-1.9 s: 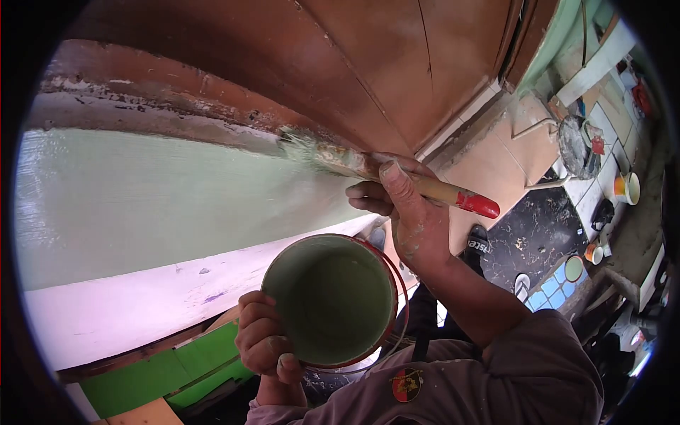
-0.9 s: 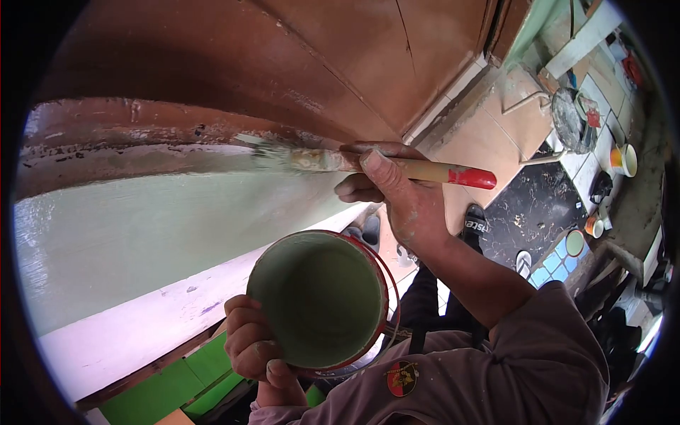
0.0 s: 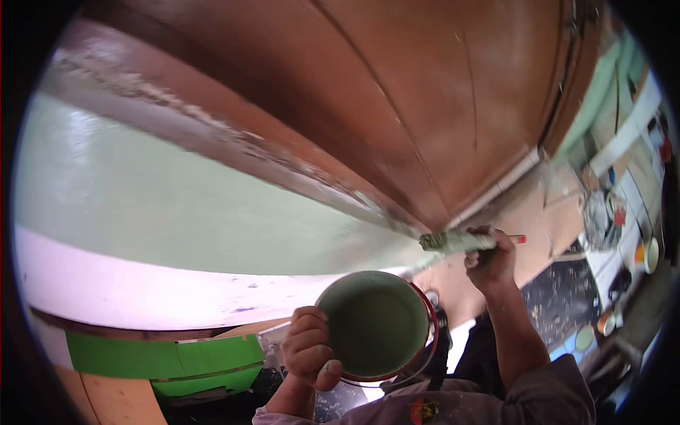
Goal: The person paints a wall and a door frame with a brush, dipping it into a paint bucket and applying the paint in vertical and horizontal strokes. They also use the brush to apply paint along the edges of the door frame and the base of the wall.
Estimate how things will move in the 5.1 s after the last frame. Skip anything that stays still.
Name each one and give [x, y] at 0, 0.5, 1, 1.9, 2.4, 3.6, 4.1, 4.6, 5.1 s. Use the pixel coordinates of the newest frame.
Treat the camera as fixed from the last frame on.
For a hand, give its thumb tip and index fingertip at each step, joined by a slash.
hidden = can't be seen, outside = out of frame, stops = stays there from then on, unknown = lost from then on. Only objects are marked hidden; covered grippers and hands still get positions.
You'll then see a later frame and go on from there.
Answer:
red paint bucket: [374, 326] [301, 392] outside outside outside [305, 422] [312, 422] [314, 411] [299, 421]
paintbrush with red-tipped handle: [470, 242] [537, 18] hidden hidden [105, 212] [376, 231] [321, 219] [365, 225] [450, 246]
left hand: [344, 359]/[328, 356] outside/[258, 417] outside outside outside outside outside outside outside

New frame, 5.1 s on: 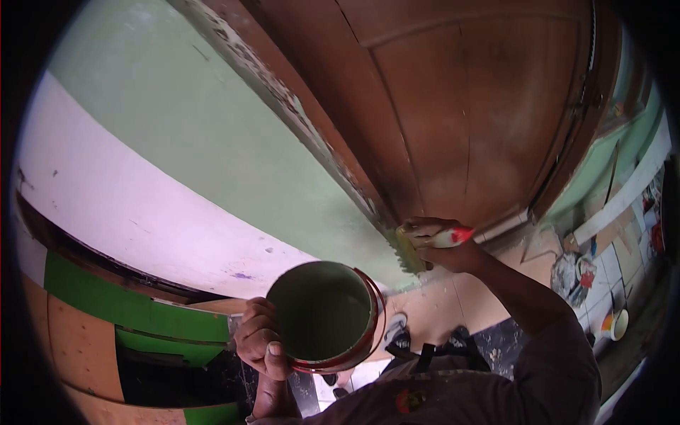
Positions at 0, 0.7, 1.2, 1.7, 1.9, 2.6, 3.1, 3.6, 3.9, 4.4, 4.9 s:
red paint bucket: [322, 317] [312, 351] [314, 339] [325, 342] [329, 340] [319, 367] [315, 360] [311, 353] [318, 355] [326, 360] [332, 362]
left hand: [281, 342]/[279, 345] [248, 380]/[258, 373] [238, 369]/[255, 364] [254, 379]/[266, 375] [257, 377]/[268, 373] [244, 398]/[268, 400] unknown

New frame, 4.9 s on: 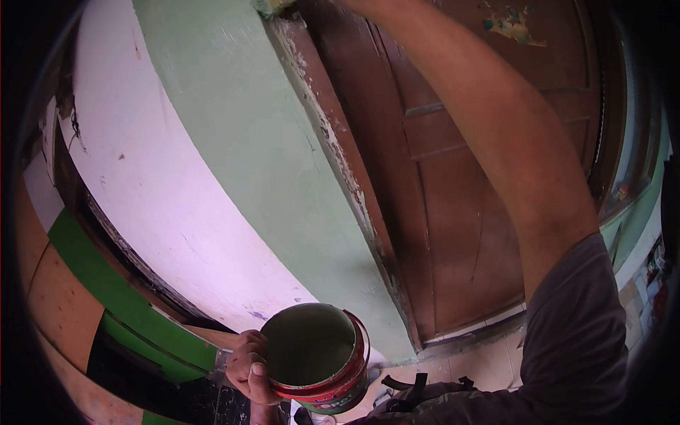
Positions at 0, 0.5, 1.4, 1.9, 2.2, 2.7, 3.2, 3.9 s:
red paint bucket: [314, 356] [320, 358] [277, 359] [263, 349] [257, 350] [250, 349] [242, 347] [239, 349]
paintbrush with red-tipped handle: [275, 6] [397, 197] [329, 211] [286, 194] [241, 136] [285, 257] [201, 106] hidden
left hand: [261, 363]/[266, 371] [266, 363]/[271, 374] [236, 359]/[241, 364] [225, 345]/[232, 350] [224, 342]/[230, 348] [217, 341]/[225, 348] [209, 340]/[219, 346] [197, 347]/[207, 356]
right hand: outside [369, 205]/[356, 170] [321, 213]/[298, 191] [276, 183]/[238, 162] [243, 155]/[220, 141] [291, 258]/[275, 255] [209, 118]/[201, 102] [225, 199]/[210, 193]

